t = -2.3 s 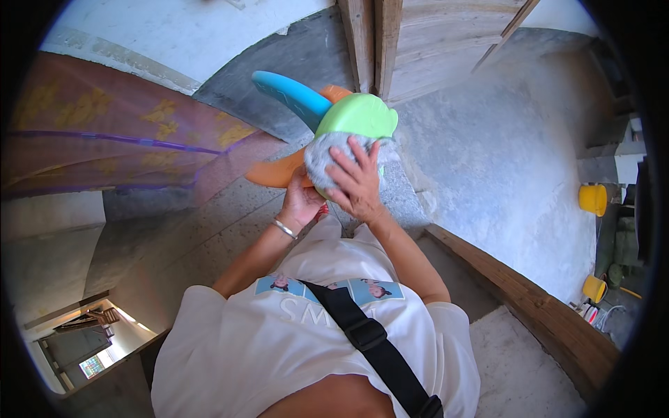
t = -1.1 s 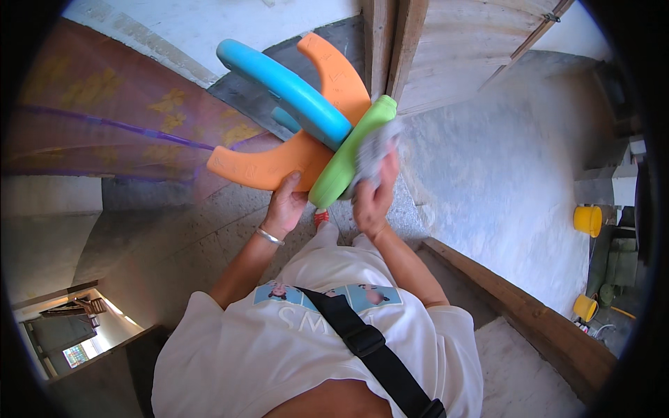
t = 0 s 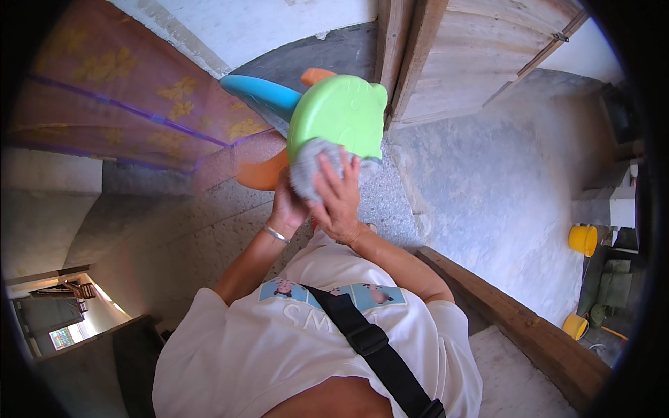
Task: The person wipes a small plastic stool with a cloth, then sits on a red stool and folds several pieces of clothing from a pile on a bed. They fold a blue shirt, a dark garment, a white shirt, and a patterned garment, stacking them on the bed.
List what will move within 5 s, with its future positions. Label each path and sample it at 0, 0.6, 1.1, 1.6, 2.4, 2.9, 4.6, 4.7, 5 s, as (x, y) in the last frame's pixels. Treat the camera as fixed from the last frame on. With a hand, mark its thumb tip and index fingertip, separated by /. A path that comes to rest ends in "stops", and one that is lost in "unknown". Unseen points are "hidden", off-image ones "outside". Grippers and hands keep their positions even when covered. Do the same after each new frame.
small green plastic stool with orange and blue legs: (334, 123) (315, 137) (304, 139) (314, 156) (324, 153) (342, 123) (196, 209) (193, 211) (172, 206)
gray wiping cloth: (318, 167) (364, 130) (360, 123) (375, 137) (376, 123) (308, 135) (221, 185) (217, 187) (196, 185)
left hand: (287, 164)/(310, 155) (283, 172)/(305, 168) (270, 178)/(297, 168) (278, 183)/(296, 181) (285, 182)/(301, 185) (290, 173)/(310, 167) (166, 231)/(188, 216) (164, 234)/(185, 219) (164, 227)/(169, 220)
right hand: (311, 200)/(311, 169) (356, 152)/(366, 129) (352, 148)/(365, 124) (376, 126)/(386, 112) (374, 119)/(382, 97) (292, 162)/(284, 130) (210, 191)/(204, 176) (206, 191)/(201, 178) (181, 182)/(180, 177)

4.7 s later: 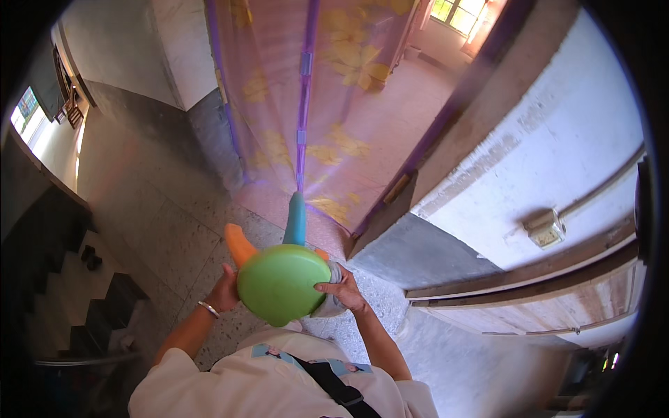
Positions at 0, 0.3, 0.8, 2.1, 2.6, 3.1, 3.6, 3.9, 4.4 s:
small green plastic stool with orange and blue legs: (282, 282) (259, 245) (264, 181) (369, 91) (395, 91) (448, 100) (479, 116) (485, 131) (483, 197)
gray wiping cloth: (330, 294) (305, 262) (305, 143) (464, 117) (475, 132) (465, 165) (452, 130) (459, 134) (466, 193)
purple floral mesh door curtain: (322, 104) (322, 104) (331, 58) (477, 129) (464, 125) (432, 146) stops
left hand: (229, 264)/(257, 268) (236, 259)/(238, 248) (244, 190)/(242, 188) (358, 88)/(357, 90) (385, 86)/(384, 89) (441, 99)/(440, 103) (473, 106)/(475, 111) (481, 121)/(480, 128) (467, 155)/(464, 160)
right hand: (318, 287)/(318, 265) (294, 243)/(291, 230) (295, 130)/(295, 132) (478, 113)/(484, 127) (475, 131)/(484, 141) (467, 167)/(477, 165) (465, 134)/(461, 137) (474, 141)/(470, 146) (478, 199)/(473, 205)

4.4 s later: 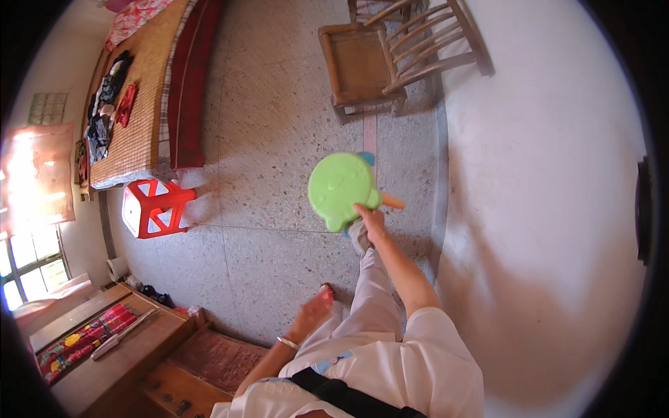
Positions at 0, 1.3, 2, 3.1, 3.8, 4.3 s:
small green plastic stool with orange and blue legs: (343, 189) (396, 176) stops
gray wiping cloth: (360, 236) (333, 242) (250, 306) (249, 302) (248, 300) (274, 296)
left hand: (326, 307)/(323, 292) (300, 301)/(291, 279) (230, 319)/(228, 311) (225, 309)/(220, 300) (214, 308)/(221, 314) (248, 308)/(241, 289)
right hand: (356, 206)/(361, 202) (323, 249)/(323, 239) (231, 321)/(231, 303) (240, 308)/(232, 301) (260, 312)/(252, 296) (282, 313)/(283, 308)

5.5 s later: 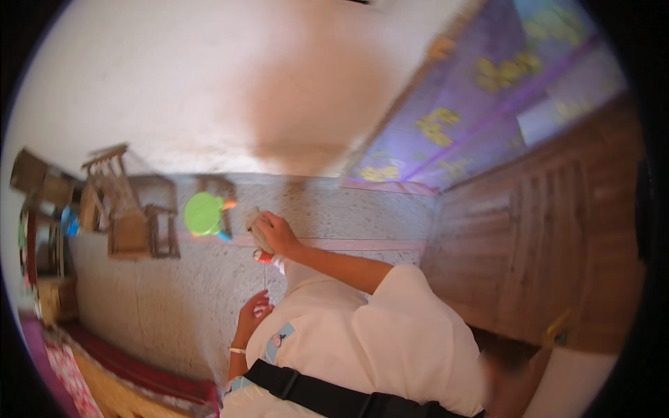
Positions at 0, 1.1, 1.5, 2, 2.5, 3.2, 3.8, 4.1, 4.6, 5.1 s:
gray wiping cloth: (257, 228) (479, 293) (521, 330) (557, 334) (536, 339) (536, 339) (536, 339) hidden hidden hidden
left hand: (271, 306)/(266, 292) (480, 290)/(491, 275) (516, 330)/(523, 319) (574, 321)/(581, 325) (496, 306)/(504, 311) (376, 311)/(371, 314) (329, 362)/(325, 362) (319, 404)/(322, 399) outside/(317, 414) outside
right hand: (260, 222)/(258, 224) (488, 286)/(488, 281) (530, 326)/(530, 324) (555, 367)/(556, 369) (453, 345)/(457, 346) (371, 356)/(371, 361) (315, 390)/(312, 389) (289, 403)/(284, 401) outside outside

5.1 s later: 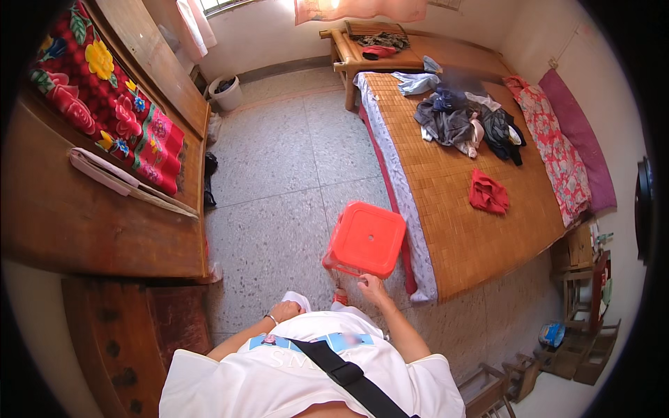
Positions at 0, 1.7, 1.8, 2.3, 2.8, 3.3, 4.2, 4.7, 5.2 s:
red plastic stool: (365, 240) (374, 227) (374, 225) (343, 224) (329, 210) (342, 173) (352, 155) (352, 155) hidden
left hand: (304, 311)/(296, 315) (329, 140)/(321, 138) (331, 137)/(323, 135) (341, 122)/(335, 116) (340, 111)/(336, 106) (341, 122)/(340, 121) (347, 139)/(344, 136) (342, 136)/(339, 134) (349, 162)/(351, 163)
right hand: (358, 285)/(361, 277) (375, 227)/(394, 237) (369, 223)/(388, 234) (334, 208)/(333, 216) (312, 194)/(313, 201) (329, 193)/(329, 199) (387, 186)/(386, 187) (399, 159)/(418, 163) (380, 168)/(386, 173)

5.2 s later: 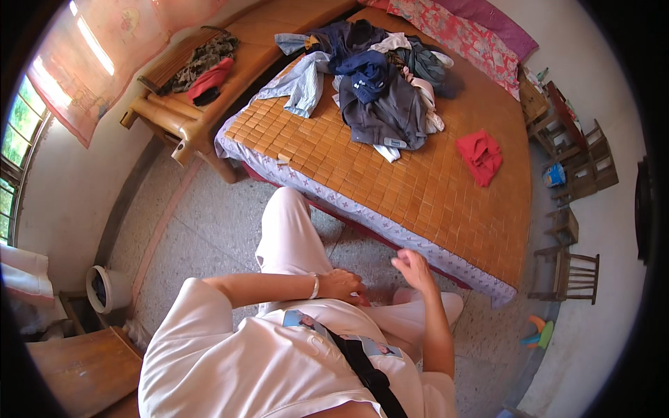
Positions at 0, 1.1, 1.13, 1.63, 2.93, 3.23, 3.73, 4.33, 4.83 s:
red plastic stool: hidden (334, 277) (333, 276) (343, 267) (366, 251) stops
red garment: (479, 156) (479, 156) (479, 156) (479, 156) (479, 156) (479, 150) (506, 154) stops
dark gray garment: (387, 116) (387, 116) (387, 116) (387, 116) (387, 116) (387, 116) (387, 116) (401, 134) (399, 166)
navy blue garment: (365, 74) (365, 74) (365, 74) (365, 74) (365, 74) (365, 74) (365, 74) (368, 83) (362, 105)
left hand: (360, 301)/(358, 294) (346, 303)/(342, 295) (345, 302)/(341, 291) (345, 294)/(343, 277) (377, 172)/(377, 150) (376, 174)/(377, 152) (375, 175)/(377, 153) (369, 178)/(374, 156) (361, 148)/(341, 120)
right hand: (393, 262)/(400, 257) (341, 294)/(344, 296) (338, 296)/(340, 298) (332, 282)/(336, 291) (437, 177)/(442, 167) (448, 161)/(455, 151) (448, 137)/(456, 133) (399, 186)/(398, 176) (391, 219)/(413, 199)

